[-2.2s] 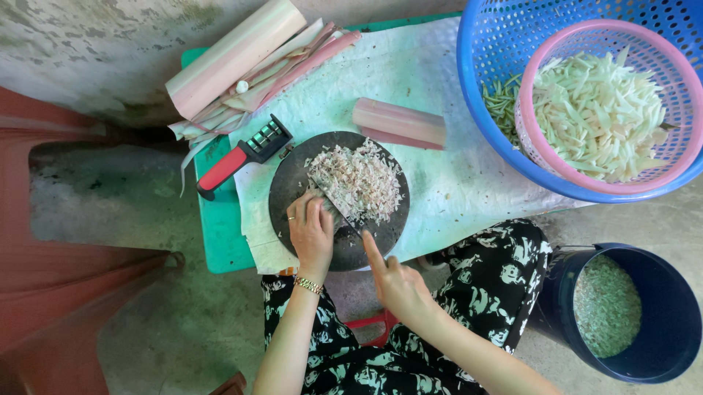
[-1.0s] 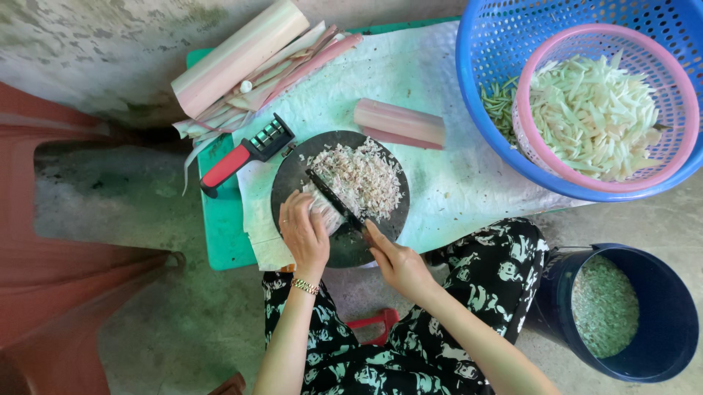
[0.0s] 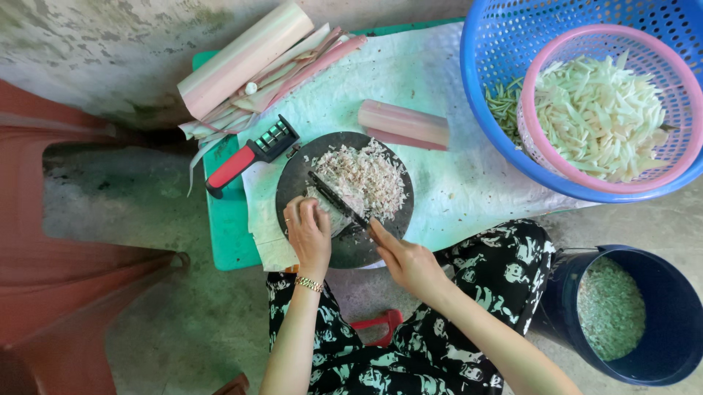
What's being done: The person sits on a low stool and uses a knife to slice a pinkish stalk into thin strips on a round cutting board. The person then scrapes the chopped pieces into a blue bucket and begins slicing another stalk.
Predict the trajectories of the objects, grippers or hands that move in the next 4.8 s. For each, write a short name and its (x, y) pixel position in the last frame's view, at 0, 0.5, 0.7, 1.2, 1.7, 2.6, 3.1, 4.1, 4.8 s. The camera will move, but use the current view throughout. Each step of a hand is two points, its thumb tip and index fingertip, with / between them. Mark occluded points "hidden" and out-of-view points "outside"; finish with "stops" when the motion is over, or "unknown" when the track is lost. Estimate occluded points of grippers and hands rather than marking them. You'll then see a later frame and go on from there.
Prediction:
kitchen knife with dark blade and wooden handle: (351, 215) (346, 223) (344, 220) (348, 233) (340, 220) (346, 217) (335, 206) (358, 228) (353, 223)
bunch of pinkish stalk strips: (331, 214) (331, 221) (328, 221) (324, 222) (327, 225) (320, 214) (317, 209) (324, 207) (325, 215)
left hand: (320, 210)/(315, 204) (321, 211)/(315, 204) (316, 211)/(312, 205) (313, 215)/(307, 205) (313, 213)/(310, 209) (335, 231)/(306, 200) (330, 224)/(322, 218) (314, 206)/(309, 201) (313, 210)/(313, 205)
right hand: (379, 252)/(373, 219) (388, 272)/(366, 234) (373, 258)/(366, 227) (390, 277)/(370, 242) (371, 260)/(356, 228) (372, 254)/(366, 222) (359, 246)/(355, 210) (380, 265)/(373, 231) (388, 263)/(375, 233)

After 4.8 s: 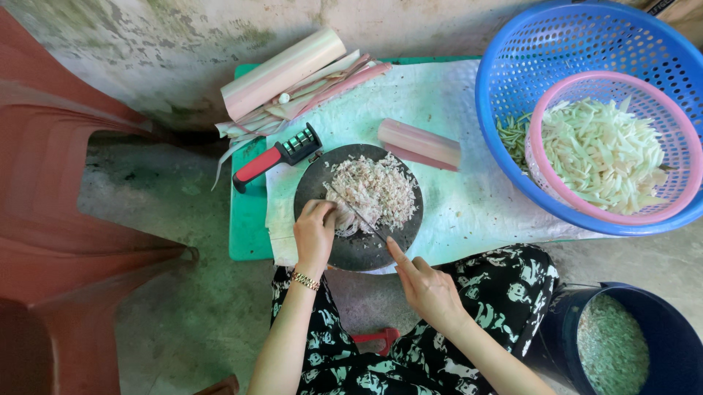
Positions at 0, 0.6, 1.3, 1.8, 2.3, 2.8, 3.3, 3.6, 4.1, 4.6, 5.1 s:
kitchen knife with dark blade and wooden handle: (370, 227) (360, 224) (359, 226) (361, 230) (359, 226) (359, 235) (362, 225) (364, 225) (361, 229) (357, 235) (356, 226)
right hand: (400, 269)/(391, 238) (393, 268)/(375, 234) (394, 277)/(373, 238) (402, 279)/(383, 243) (381, 263)/(376, 233) (403, 287)/(378, 249) (387, 261)/(380, 232) (387, 265)/(382, 233) (387, 270)/(379, 239) (399, 289)/(377, 250) (380, 263)/(374, 233)

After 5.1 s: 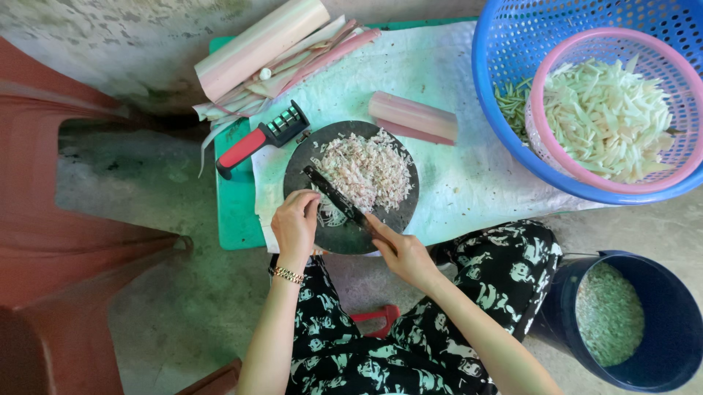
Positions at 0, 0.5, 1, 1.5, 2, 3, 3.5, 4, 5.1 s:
kitchen knife with dark blade and wooden handle: (349, 211) (351, 222) (351, 215) (344, 220) (350, 226) (344, 225) (352, 227) (339, 223) (345, 222)
left hand: (317, 200)/(317, 198) (312, 201)/(313, 196) (313, 200)/(312, 194) (314, 204)/(317, 200) (314, 205)/(314, 200) (315, 207)/(315, 202) (314, 208)/(310, 201) (314, 210)/(315, 207) (321, 221)/(315, 211)
right hand: (376, 247)/(369, 216) (393, 272)/(369, 236) (382, 256)/(373, 226) (381, 269)/(361, 234) (378, 269)/(370, 237) (381, 272)/(364, 239) (379, 267)/(371, 238) (375, 271)/(358, 237) (376, 262)/(367, 233)

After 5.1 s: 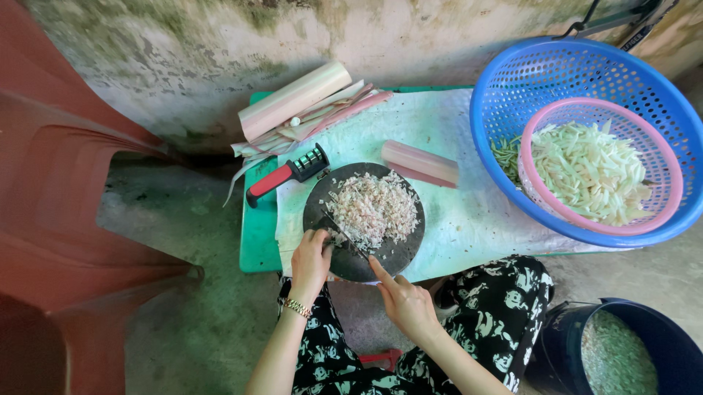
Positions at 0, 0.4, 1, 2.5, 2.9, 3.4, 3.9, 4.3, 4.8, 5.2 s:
kitchen knife with dark blade and wooden handle: (355, 247) (353, 245) (347, 249) (341, 257) (366, 250) (387, 244) (351, 255) (348, 258) (347, 257) (375, 238)
left hand: (332, 246)/(328, 236) (329, 243)/(330, 239) (312, 240)/(305, 233) (310, 243)/(307, 241) (321, 208)/(322, 200) (331, 214)/(327, 212) (326, 238)/(325, 235) (326, 240)/(327, 235) (325, 241)/(325, 237) (353, 233)/(344, 231)
right hand: (382, 287)/(374, 258) (379, 285)/(369, 257) (382, 300)/(364, 262) (368, 300)/(362, 265) (392, 294)/(387, 260) (401, 293)/(407, 257) (377, 299)/(368, 268) (376, 300)/(366, 269) (371, 294)/(363, 264) (393, 290)/(395, 255)

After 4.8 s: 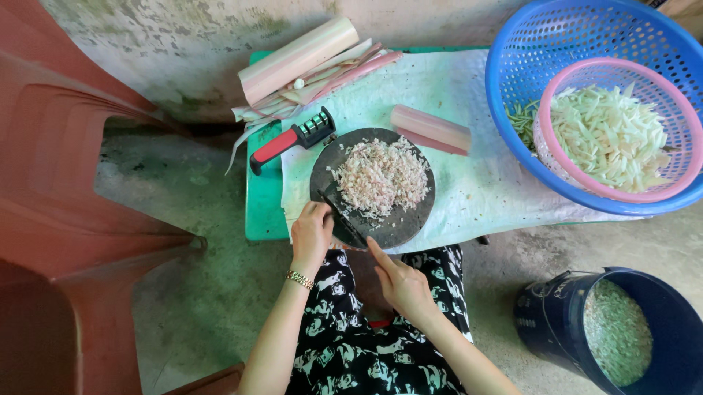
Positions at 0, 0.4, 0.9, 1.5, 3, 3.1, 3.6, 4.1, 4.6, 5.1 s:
kitchen knife with dark blade and wooden handle: (353, 230) (382, 211) (364, 226) (361, 226) (365, 217) (368, 212) (387, 219) (415, 216) (416, 213) (428, 200)
left hand: (330, 215)/(330, 211) (359, 207)/(349, 204) (333, 207)/(332, 204) (329, 215)/(326, 209) (319, 215)/(315, 208) (322, 219)/(317, 210) (325, 212)/(324, 210) (371, 192)/(370, 180) (370, 195)/(371, 185) (368, 194)/(364, 182)
right hand: (377, 268)/(370, 238) (400, 263)/(403, 228) (388, 270)/(383, 237) (385, 267)/(378, 236) (389, 262)/(387, 228) (393, 262)/(392, 228) (403, 266)/(407, 230) (426, 265)/(435, 229) (426, 265)/(435, 229) (432, 251)/(448, 221)

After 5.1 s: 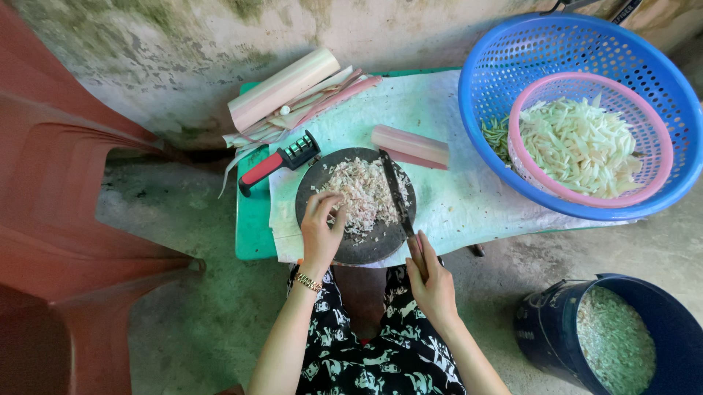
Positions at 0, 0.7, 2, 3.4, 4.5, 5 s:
kitchen knife with dark blade and wooden handle: (402, 211) (516, 255) outside outside (641, 389) (588, 376)
dark blue bucket: (613, 335) (613, 335) (600, 334) (570, 371) (548, 351) (512, 329)
left hand: (344, 208)/(339, 196) (433, 260)/(437, 256) (475, 349)/(479, 348) (501, 357)/(509, 349) (492, 338)/(481, 302) (463, 303)/(463, 273)
right hand: (408, 260)/(422, 229) (501, 291)/(513, 298) (599, 385)/(598, 387) outside outside outside

